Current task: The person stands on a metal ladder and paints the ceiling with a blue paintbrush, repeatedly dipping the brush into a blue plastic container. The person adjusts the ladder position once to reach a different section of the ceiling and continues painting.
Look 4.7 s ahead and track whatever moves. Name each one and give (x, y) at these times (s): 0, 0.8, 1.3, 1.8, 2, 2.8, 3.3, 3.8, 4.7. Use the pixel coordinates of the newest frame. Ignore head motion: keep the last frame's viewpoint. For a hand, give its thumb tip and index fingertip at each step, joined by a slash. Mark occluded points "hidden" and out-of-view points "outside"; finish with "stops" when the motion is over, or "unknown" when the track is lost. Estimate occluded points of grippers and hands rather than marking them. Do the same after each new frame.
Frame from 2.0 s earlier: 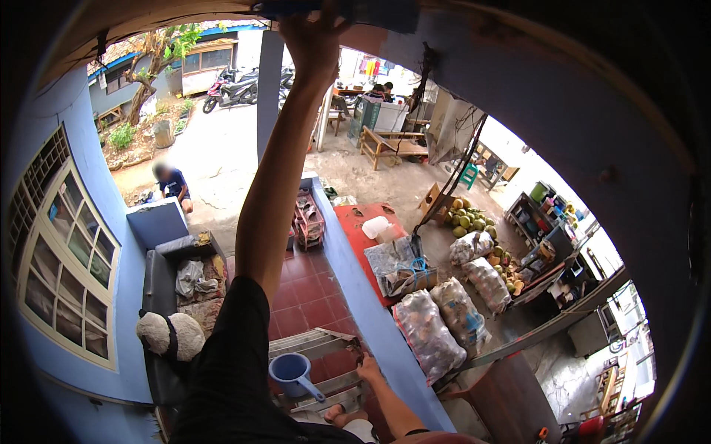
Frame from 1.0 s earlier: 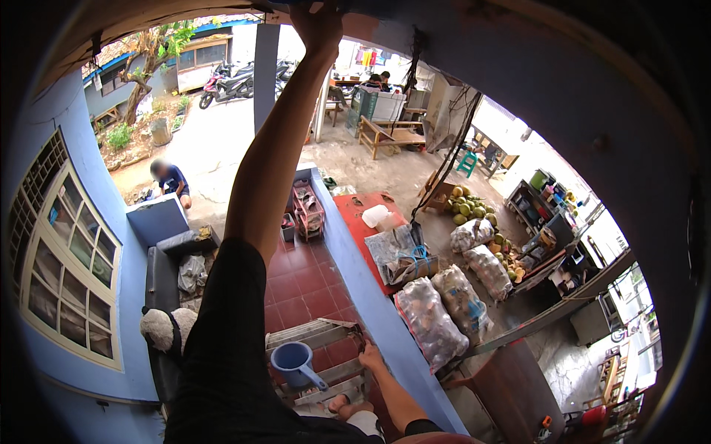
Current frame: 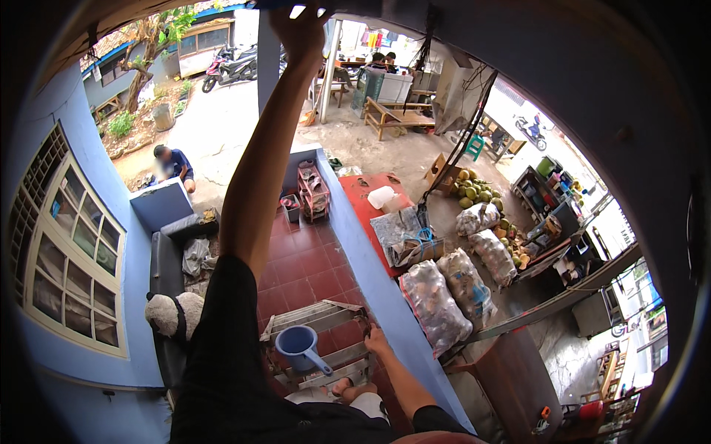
blue paintbrush: (294, 3) (337, 324) (355, 320) (358, 322) (359, 313) (362, 316) (361, 320) (354, 317) (361, 306)
left hand: (316, 1)/outside (332, 327)/(339, 317) (357, 331)/(364, 319) (356, 328)/(366, 314) (321, 330)/(320, 314) (267, 355)/(262, 349) (262, 360)/(259, 355) (253, 363)/(252, 358) (263, 347)/(261, 343)
right hand: (366, 338)/(371, 324) (366, 340)/(372, 327) (356, 328)/(364, 311) (368, 325)/(361, 327) (377, 315)/(368, 316) (368, 317)/(368, 311) (367, 324)/(362, 320) (359, 325)/(357, 320) (368, 310)/(365, 300)

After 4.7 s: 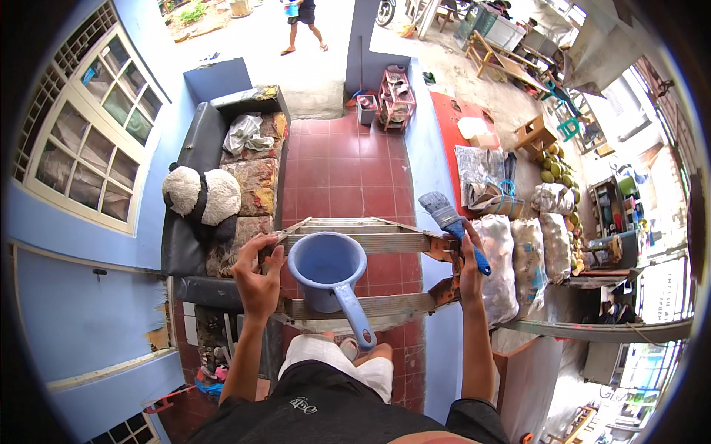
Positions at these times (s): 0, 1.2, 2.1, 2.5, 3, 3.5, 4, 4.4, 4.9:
blue paintbrush: (455, 228) (448, 207) (357, 193) (333, 228) (339, 221) (333, 244) (329, 252) (335, 238) (333, 247)
metal folding ladder: (372, 272) (397, 272) stops
left hand: (275, 249)/(274, 241) (314, 283)/(302, 268) (302, 280)/(293, 273) (302, 289)/(292, 281) (304, 290)/(293, 282) (339, 288)/(317, 273) (343, 292)/(315, 274) (339, 288)/(318, 275) (338, 288)/(316, 273)
right hand: (466, 236)/(462, 220) (443, 215)/(448, 181) (356, 182)/(350, 179) (331, 244)/(328, 240) (337, 235)/(330, 230) (346, 252)/(342, 246) (342, 261)/(342, 253) (334, 246)/(332, 237) (327, 258)/(327, 252)

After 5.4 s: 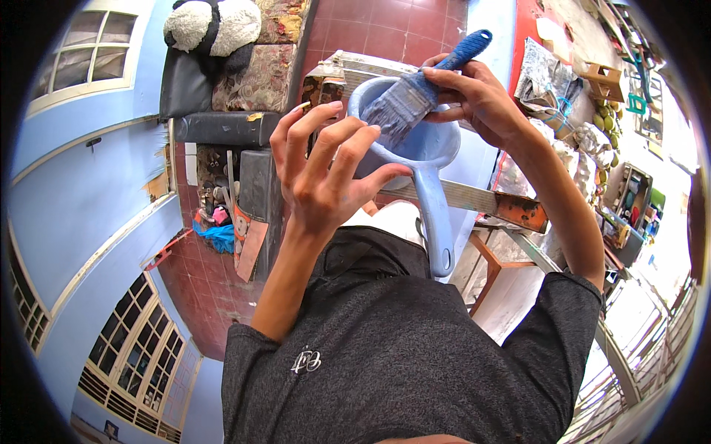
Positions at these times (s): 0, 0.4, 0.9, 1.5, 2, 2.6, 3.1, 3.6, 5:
blue paintbrush: (422, 89) (452, 86) (587, 146) hidden hidden hidden hidden hidden hidden
left hand: (404, 173)/(372, 135) (408, 176)/(367, 132) (364, 116)/(345, 85) (368, 97)/(335, 61) (372, 96)/(335, 57) (363, 102)/(343, 69) (336, 71)/(338, 52) (352, 85)/(344, 47) (352, 77)/(337, 51)
right hand: (427, 71)/(419, 69) (474, 66)/(457, 64) (605, 161)/(596, 137) unknown

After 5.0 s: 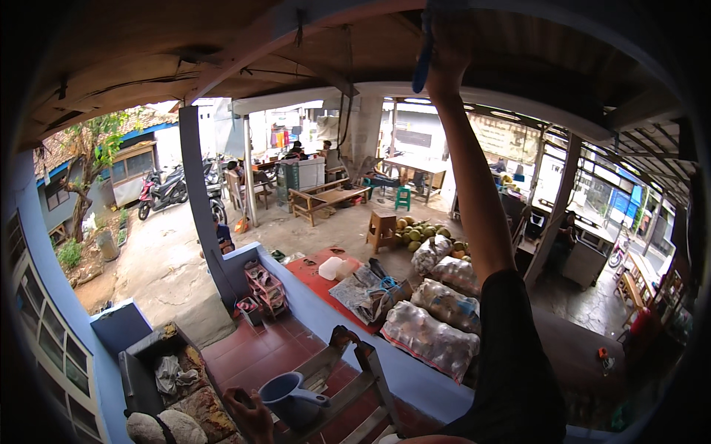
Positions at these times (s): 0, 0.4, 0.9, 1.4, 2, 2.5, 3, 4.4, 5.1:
blue paintbrush: (427, 42) (376, 59) (521, 62) (374, 56) (538, 67) (422, 46) (612, 92) (514, 47) (375, 58)
left hand: (252, 396)/(237, 390) (253, 399)/(235, 391) (250, 398)/(231, 389) (255, 396)/(233, 389) (257, 397)/(239, 390) (254, 397)/(235, 391) (256, 394)/(234, 391) (266, 396)/(247, 390) (266, 399)/(247, 392)
right hand: (432, 32)/(431, 14) (376, 55)/(369, 36) (502, 46)/(508, 44) (380, 56)/(370, 38) (538, 72)/(514, 38) (425, 35)/(401, 22) (612, 81)/(602, 54) (505, 23)/(518, 24) (363, 64)/(359, 48)

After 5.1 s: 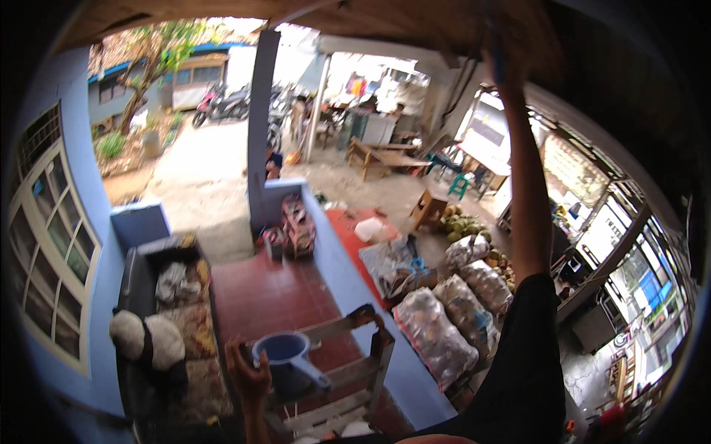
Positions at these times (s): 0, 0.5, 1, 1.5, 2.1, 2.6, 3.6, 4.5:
blue paintbrush: (495, 39) (338, 309) (273, 332) (282, 331) (309, 349) (297, 355) (281, 348) (292, 338)
left hand: (256, 357)/(238, 344) (254, 357)/(235, 343) (255, 357)/(238, 343) (287, 372)/(269, 361) (277, 386)/(278, 383) (285, 398)/(283, 395) (276, 395)/(276, 390) (275, 392)/(273, 390)
right hand: (480, 39)/(482, 21) (331, 314)/(326, 301) (276, 348)/(270, 342) (282, 344)/(277, 338) (302, 356)/(300, 346) (296, 367)/(292, 359) (268, 353)/(266, 349) (287, 332)/(283, 328)

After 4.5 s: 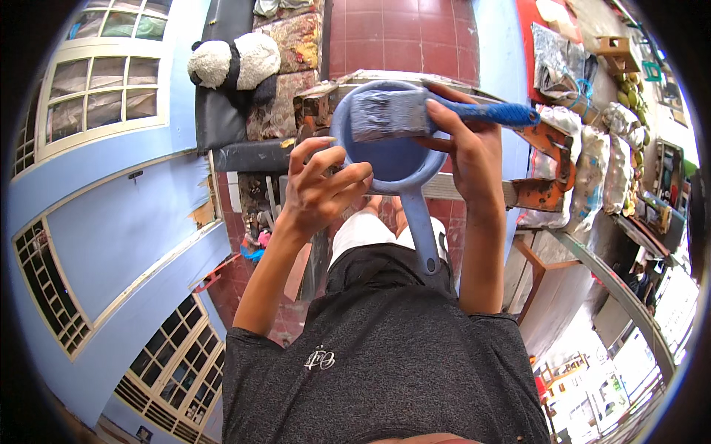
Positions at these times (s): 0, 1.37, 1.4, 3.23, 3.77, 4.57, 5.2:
blue paintbrush: (435, 113) (404, 138) (403, 139) hidden hidden hidden hidden
left hand: (364, 184)/(361, 181) (379, 171)/(383, 164) (379, 169)/(384, 163) (381, 166)/(366, 156) unknown
right hand: (433, 103)/(426, 86) (413, 141)/(382, 140) (409, 141)/(376, 141) unknown

